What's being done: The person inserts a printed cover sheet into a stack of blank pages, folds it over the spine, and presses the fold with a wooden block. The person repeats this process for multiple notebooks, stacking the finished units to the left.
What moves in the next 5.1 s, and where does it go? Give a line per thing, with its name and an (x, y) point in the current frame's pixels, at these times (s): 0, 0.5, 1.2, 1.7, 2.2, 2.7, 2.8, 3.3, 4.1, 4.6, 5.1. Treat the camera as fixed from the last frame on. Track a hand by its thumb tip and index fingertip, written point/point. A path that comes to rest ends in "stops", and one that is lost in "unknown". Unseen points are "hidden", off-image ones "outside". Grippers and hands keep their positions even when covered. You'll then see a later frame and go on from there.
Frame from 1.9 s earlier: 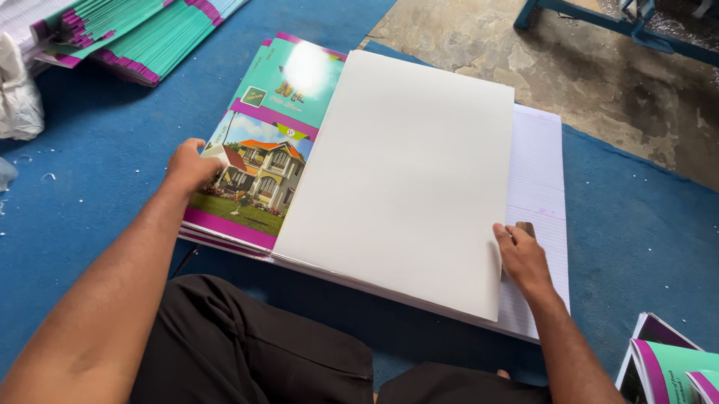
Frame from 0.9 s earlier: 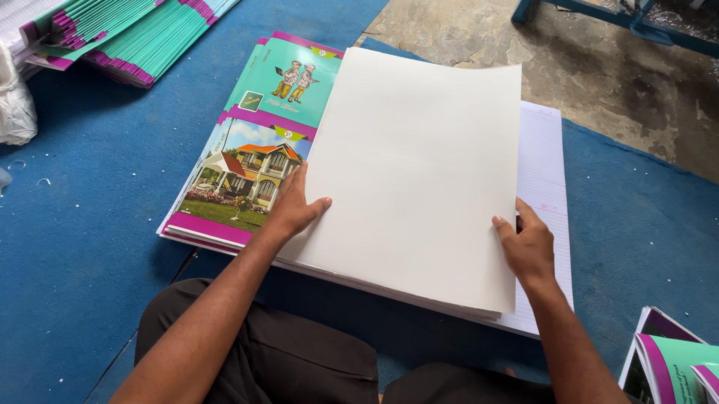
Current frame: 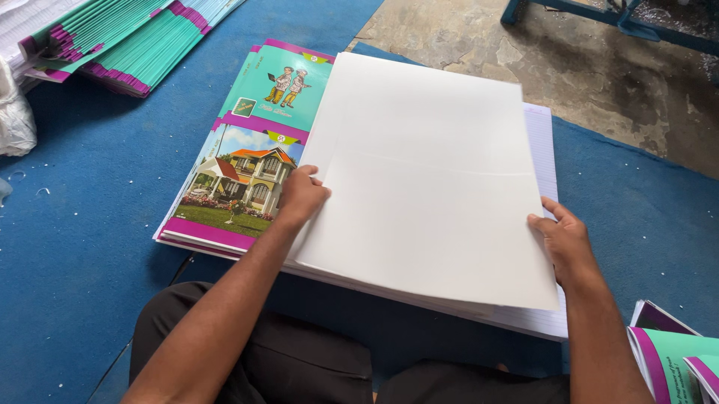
printed notebook cover sheet: (425, 180) (431, 182) (417, 150) (407, 144) (400, 152) stops
left hand: (327, 192)/(315, 168) (334, 187)/(336, 178) (368, 166)/(362, 182) (369, 172)/(363, 176) (362, 181)/(333, 165) (348, 180)/(336, 164) (346, 178)/(336, 164) (347, 170)/(352, 167) (381, 220)/(376, 175) (376, 218)/(377, 181) (375, 217)/(377, 177)
right hand: (531, 218)/(541, 201) (526, 189)/(517, 164) (390, 190)/(395, 165) (402, 153)/(419, 125) (394, 164)/(427, 131) (388, 169)/(420, 135) (386, 169)/(419, 136) (385, 174)/(417, 140) (388, 172)/(415, 146) (450, 175)/(454, 159) (526, 255)/(549, 232)

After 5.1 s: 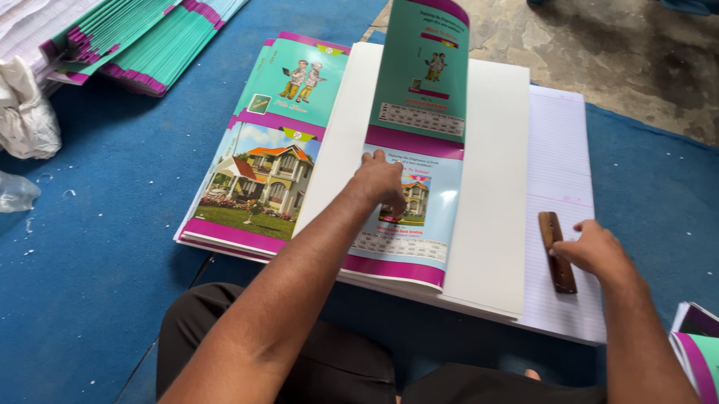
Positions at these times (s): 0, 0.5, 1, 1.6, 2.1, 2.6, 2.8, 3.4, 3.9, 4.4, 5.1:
brown wooden block: (556, 252) (560, 204) (450, 191) (458, 121) (469, 81) (476, 60) (473, 62) (456, 113) (446, 191) (444, 271) (542, 235)
left hand: (392, 217)/(394, 175) (392, 217)/(395, 171) (394, 217)/(398, 166) (396, 219)/(398, 163) (395, 212)/(396, 163) (400, 210)/(396, 162) (398, 211)/(396, 162) (397, 205)/(395, 162) (395, 215)/(388, 152) (393, 214)/(384, 161) (441, 209)/(426, 188)
right hand: (552, 254)/(578, 229) (557, 223)/(564, 219) (466, 206)/(454, 180) (474, 136)/(468, 114) (476, 95)/(479, 75) (482, 76)/(486, 60) (480, 79)/(480, 60) (468, 128)/(462, 108) (463, 203)/(446, 185) (463, 274)/(438, 258) (544, 234)/(546, 217)

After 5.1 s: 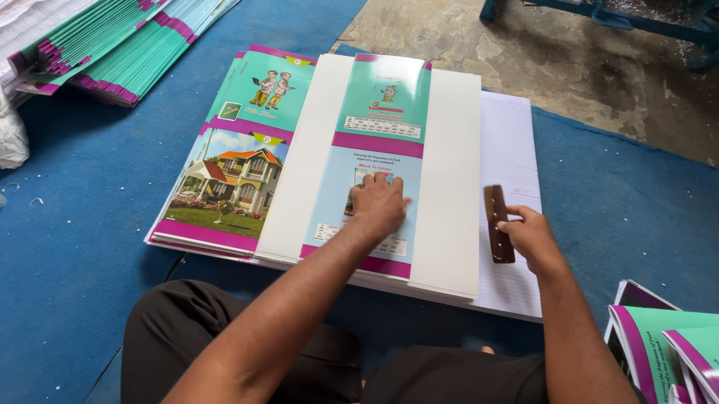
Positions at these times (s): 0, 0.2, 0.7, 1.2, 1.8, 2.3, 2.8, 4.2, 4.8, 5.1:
brown wooden block: (499, 224) (498, 235) (477, 219) stops
printed notebook cover sheet: (376, 157) (372, 154) (345, 135) (299, 118) (242, 133) (239, 143) (238, 135) stops
printed notebook cover sheet: hidden hidden (379, 182) (379, 182) (379, 182) (379, 182) (352, 164) (395, 172) (371, 164) (386, 149)
left hand: (406, 204)/(393, 186) (413, 217)/(388, 173) (377, 175)/(367, 174) (296, 112)/(290, 112) (182, 126)/(181, 117) (180, 165)/(169, 145) (262, 165)/(258, 154) (319, 180)/(313, 174) (333, 183)/(326, 181) (330, 184)/(331, 177)
right hand: (502, 225)/(503, 210) (507, 236)/(514, 222) (463, 211)/(485, 205) (458, 218)/(475, 217) (459, 218)/(479, 211) (453, 213)/(488, 205) (451, 214)/(484, 194) (516, 184)/(508, 170) (451, 178)/(455, 149) (396, 180)/(406, 150)

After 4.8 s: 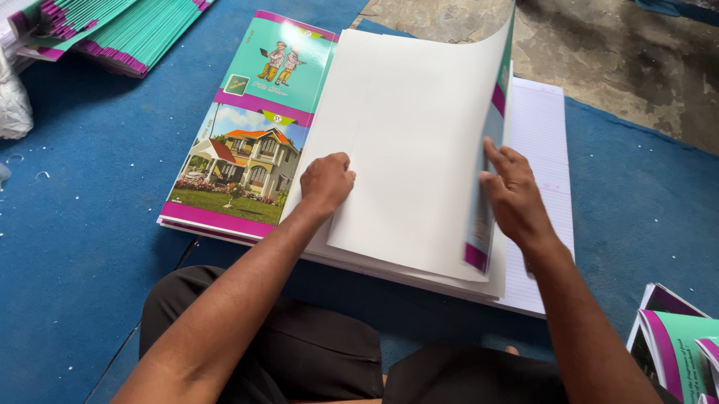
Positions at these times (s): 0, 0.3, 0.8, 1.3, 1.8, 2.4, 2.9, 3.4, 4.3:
printed notebook cover sheet: (427, 157) (450, 144) (419, 127) (418, 129) (415, 137) (412, 140) stops
left hand: (354, 173)/(346, 171) (349, 174)/(350, 166) (374, 159)/(369, 167) (371, 166)/(345, 156) (349, 164)/(347, 157) (349, 166)/(348, 162) (368, 176)/(369, 171) (391, 206)/(386, 169) (391, 217)/(381, 164)
right hand: (485, 175)/(488, 144) (424, 173)/(436, 142) (385, 167)/(392, 150) (411, 147)/(441, 112) (401, 152)/(429, 119) (396, 156)/(424, 121) (395, 157)/(425, 126) (396, 157)/(423, 131) (511, 201)/(520, 187)

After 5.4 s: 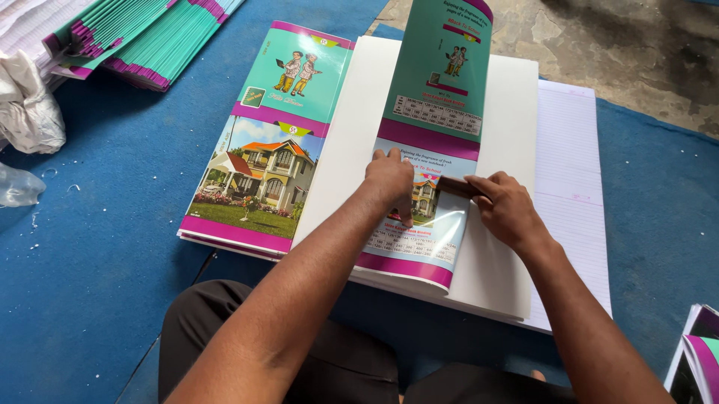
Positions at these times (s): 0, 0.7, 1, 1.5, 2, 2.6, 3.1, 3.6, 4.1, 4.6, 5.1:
brown wooden block: (463, 189) (474, 96) (484, 67) (493, 45) (482, 64) (470, 143) (474, 247) (487, 303) (584, 245) (602, 274) (591, 272)
printed notebook cover sheet: (427, 149) (427, 145) (428, 144) (424, 137) (425, 143) (422, 149) (425, 155) (425, 158) (429, 156) (426, 153) (390, 123)
left hand: (406, 229)/(399, 170) (407, 229)/(399, 161) (408, 228)/(403, 158) (404, 226)/(402, 157) (405, 228)/(400, 160) (405, 227)/(396, 163) (404, 228)/(396, 167) (406, 227)/(397, 169) (428, 206)/(425, 202) (457, 238)/(440, 183) (395, 179)/(394, 164)
right hand: (478, 200)/(468, 179) (489, 115)/(485, 98) (497, 90)/(497, 75) (498, 59)/(502, 61) (493, 94)/(494, 79) (475, 165)/(466, 144) (473, 245)/(452, 224) (478, 285)/(453, 267) (540, 230)/(542, 210) (560, 256)/(574, 245) (520, 224)/(550, 217)

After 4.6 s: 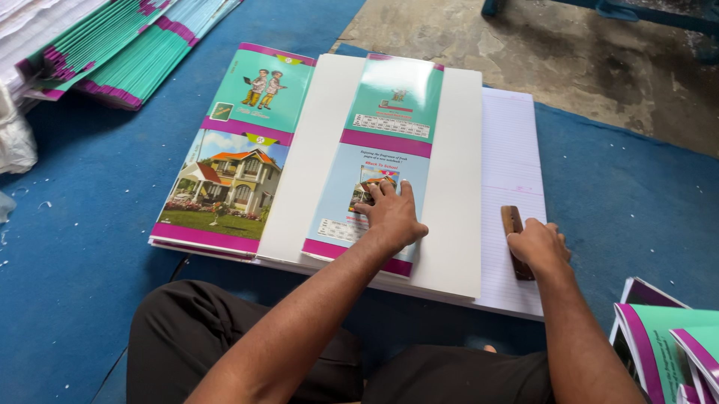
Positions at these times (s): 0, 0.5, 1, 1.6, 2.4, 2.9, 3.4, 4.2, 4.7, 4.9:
brown wooden block: (516, 240) (490, 226) stops
printed notebook cover sheet: (383, 155) (349, 129) (302, 120) (242, 136) (246, 143) (238, 141) stops
printed notebook cover sheet: hidden (381, 178) (381, 178) (381, 178) (381, 178) (376, 164) (380, 163) (408, 170) (407, 166) (414, 149)
left hand: (419, 231)/(401, 182) (360, 181)/(358, 168) (288, 123)/(287, 117) (178, 155)/(187, 136) (195, 181)/(179, 163) (262, 166)/(264, 171) (283, 160)/(278, 162) (332, 186)/(325, 171) (340, 188)/(331, 175) (337, 184)/(344, 167)
right hand: (513, 243)/(526, 233) (475, 215)/(502, 208) (473, 219)/(495, 214) (475, 221)/(489, 216) (456, 217)/(495, 205) (468, 209)/(484, 193) (479, 201)/(483, 193) (498, 178)/(501, 155) (445, 181)/(447, 148) (408, 184)/(411, 154)

